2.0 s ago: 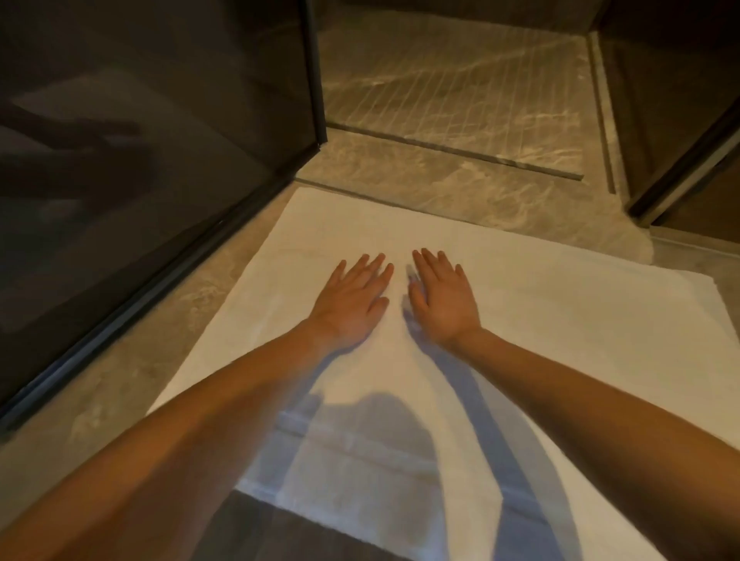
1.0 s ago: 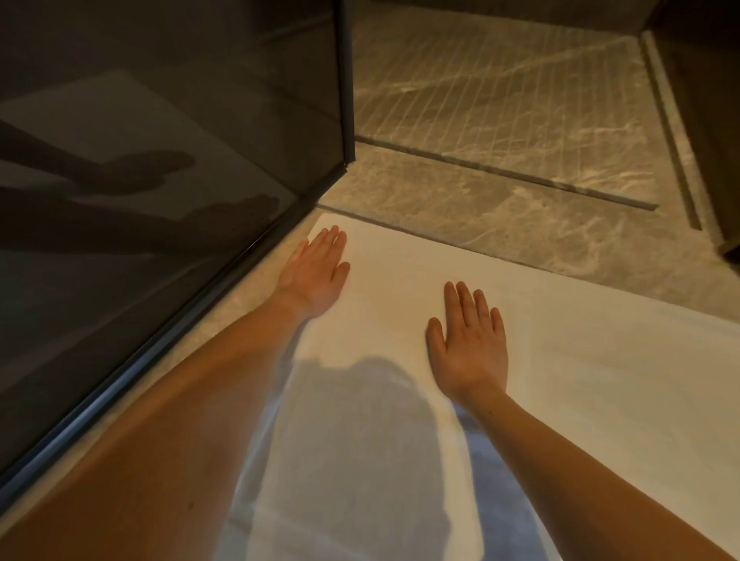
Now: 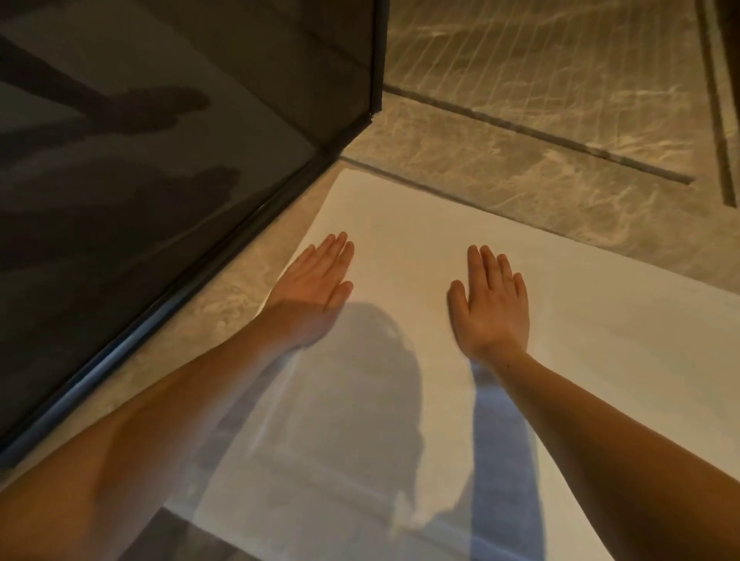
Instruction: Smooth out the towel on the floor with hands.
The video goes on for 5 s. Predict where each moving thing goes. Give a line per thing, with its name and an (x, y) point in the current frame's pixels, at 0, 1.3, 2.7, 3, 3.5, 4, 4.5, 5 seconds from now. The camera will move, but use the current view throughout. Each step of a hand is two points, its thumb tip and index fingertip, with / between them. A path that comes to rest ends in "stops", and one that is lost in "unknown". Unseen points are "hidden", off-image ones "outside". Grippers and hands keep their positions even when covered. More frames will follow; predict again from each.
white towel: (526, 376) (533, 414) (532, 439) (524, 422) (533, 413) (528, 423) (510, 399) (516, 405)
left hand: (344, 279)/(346, 242) (343, 359)/(350, 315) (262, 455)/(267, 392) (413, 467)/(418, 408) (406, 464)/(412, 404) (469, 367)/(480, 319) (467, 364)/(475, 321) (491, 311)/(493, 271)
right hand: (459, 282)/(478, 248) (451, 351)/(476, 312) (417, 443)/(442, 390) (423, 439)/(440, 391) outside/(685, 533) (484, 378)/(505, 338) (636, 435)/(663, 398) (643, 441)/(669, 400)

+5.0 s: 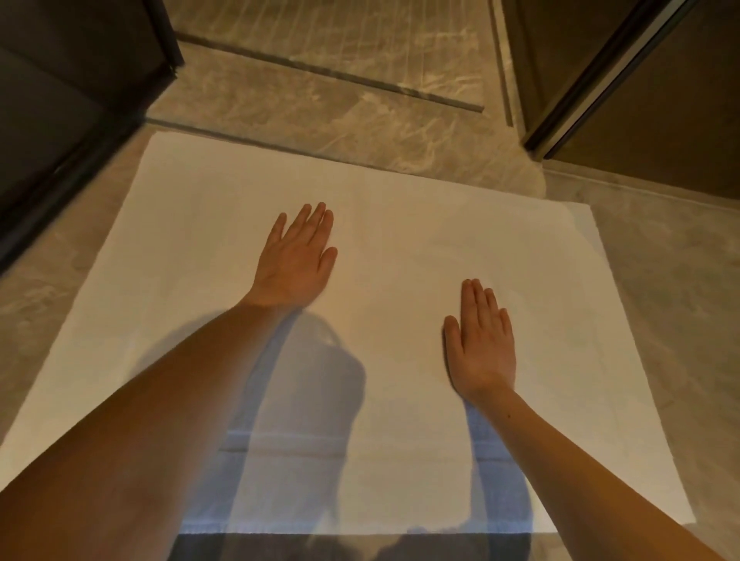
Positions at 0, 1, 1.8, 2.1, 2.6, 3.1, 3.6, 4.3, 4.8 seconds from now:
white towel: (364, 322) (369, 317) (353, 313) (355, 317) (337, 305) (342, 305) (355, 309) (375, 316) (385, 327)
left hand: (328, 246)/(325, 211) (328, 248)/(326, 214) (331, 248)/(326, 215) (324, 249)/(320, 212) (440, 248)/(443, 213) (452, 255)/(454, 221) (452, 254)/(452, 221) (451, 255)/(454, 222) (440, 299)/(439, 262)
right hand: (454, 318)/(471, 283) (456, 237)/(466, 212) (512, 250)/(519, 224) (506, 255)/(514, 228) (502, 255)/(511, 228) (549, 264)/(563, 242) (539, 234)/(546, 210) (521, 241)/(538, 213) (445, 276)/(450, 247)

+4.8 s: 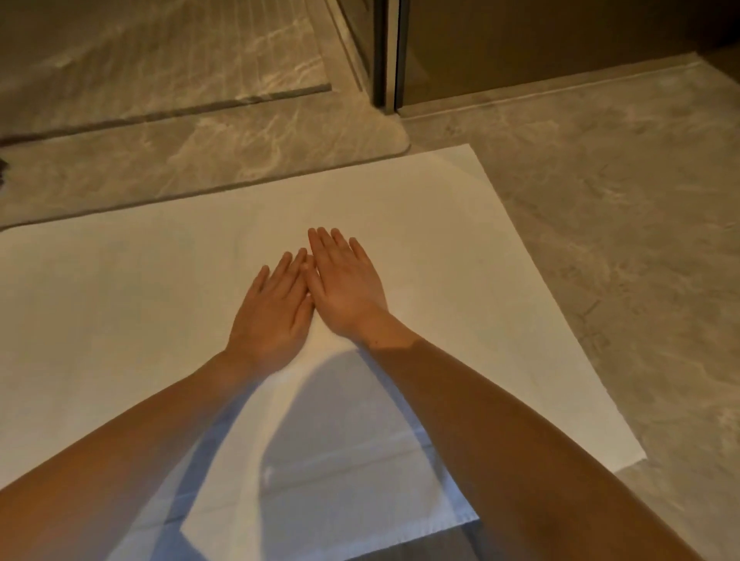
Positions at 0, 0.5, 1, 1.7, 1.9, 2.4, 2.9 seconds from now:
white towel: (266, 341) (259, 348) (252, 344) (244, 345) (245, 341) (253, 343) (262, 332)
left hand: (308, 291)/(305, 254) (305, 294)/(303, 257) (314, 382)/(312, 335) (368, 439)/(364, 384) (365, 439)/(360, 379) (350, 427)/(340, 369) (289, 422)/(275, 367)
right hand: (310, 265)/(314, 234) (482, 254)/(485, 222) (330, 360)/(330, 315) (362, 413)/(364, 361) (427, 396)/(428, 345) (373, 391)/(382, 335) (323, 408)/(324, 353)

